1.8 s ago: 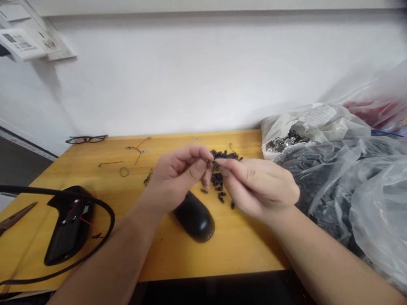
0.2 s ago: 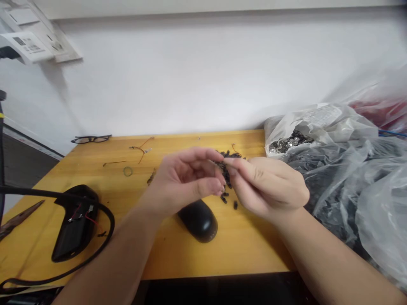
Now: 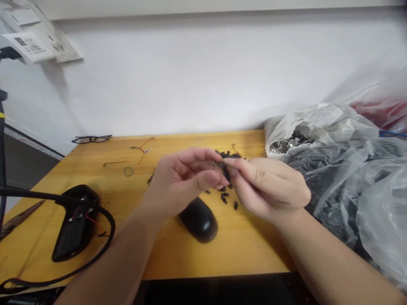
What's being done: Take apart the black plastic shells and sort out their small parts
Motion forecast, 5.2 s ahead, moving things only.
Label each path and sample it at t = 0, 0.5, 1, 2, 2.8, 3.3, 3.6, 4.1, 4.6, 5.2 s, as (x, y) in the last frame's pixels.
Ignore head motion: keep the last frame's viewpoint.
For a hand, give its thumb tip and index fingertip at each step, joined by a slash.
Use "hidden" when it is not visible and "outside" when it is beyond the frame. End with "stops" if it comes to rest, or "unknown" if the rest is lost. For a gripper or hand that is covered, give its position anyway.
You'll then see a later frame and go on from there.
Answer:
small metal contact plate: (220, 164) (212, 169) (213, 169) hidden (221, 167) (220, 169) (221, 170) (219, 169) (219, 170) (212, 176)
thin wire with metal terminal: (225, 164) (217, 169) (217, 168) (219, 165) (224, 165) (225, 167) (225, 167) (224, 166) (223, 167) (217, 173)
left hand: (220, 175)/(222, 162) (213, 153)/(212, 175) (215, 148)/(211, 173) (214, 160)/(211, 173) (217, 170)/(214, 172) (214, 175)/(214, 172) (215, 181)/(216, 177) (214, 179)/(217, 178) (216, 175)/(215, 175) (214, 181)/(211, 183)
right hand: (235, 171)/(223, 163) (230, 175)/(216, 169) (231, 175)/(215, 168) (230, 172)/(216, 164) (232, 173)/(222, 164) (229, 173)/(219, 166) (229, 173)/(217, 167) (229, 173)/(218, 167) (230, 173)/(221, 166) (230, 176)/(217, 169)

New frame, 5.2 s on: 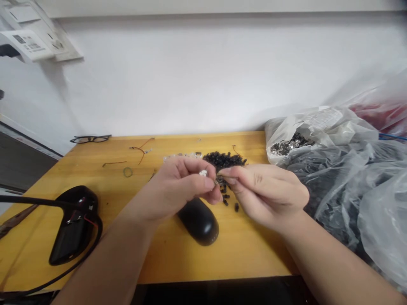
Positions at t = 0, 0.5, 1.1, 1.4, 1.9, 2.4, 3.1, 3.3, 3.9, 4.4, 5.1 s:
black plastic shell: (197, 219) (197, 219) (197, 219) (197, 219) (197, 219) (193, 223) (200, 225) (219, 216) (222, 215) (225, 216) (223, 226)
small metal contact plate: (215, 179) (218, 172) (206, 195) (199, 159) hidden hidden hidden hidden hidden hidden hidden
thin wire with metal terminal: (220, 175) (222, 171) (219, 172) (225, 160) (214, 171) (214, 170) (207, 169) (209, 165) (209, 163) (209, 165) (216, 170)
left hand: (217, 184)/(214, 186) (220, 181)/(219, 179) (208, 197)/(199, 210) (205, 169)/(198, 179) (193, 165)/(185, 171) (191, 181)/(168, 192) (203, 184)/(199, 191) (213, 176)/(213, 180) (217, 169)/(214, 179) (216, 169)/(214, 178) (212, 174)/(215, 185)
right hand: (233, 179)/(221, 173) (233, 175)/(223, 167) (232, 179)/(219, 174) (228, 166)/(230, 177) (216, 172)/(226, 183) (214, 170)/(225, 184) (205, 172)/(208, 171) (209, 167)/(211, 168) (210, 166)/(210, 167) (208, 169)/(209, 162) (219, 175)/(225, 177)

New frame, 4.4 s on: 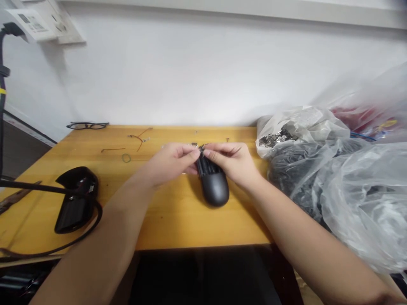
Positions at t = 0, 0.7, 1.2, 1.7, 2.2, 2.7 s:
black plastic shell: (212, 178) (209, 185) (207, 192) (208, 192) (200, 178) (176, 168)
thin wire with metal terminal: (203, 151) (209, 155) (207, 159) (208, 159) hidden hidden
left hand: (209, 154)/(207, 164) (205, 158)/(207, 169) (201, 164)/(201, 177) (201, 162)/(205, 172) unknown
right hand: (201, 154)/(203, 149) (211, 159)/(217, 162) (211, 165)/(218, 165) (212, 164)/(218, 164) (198, 169)/(204, 153) (211, 191)/(225, 189)

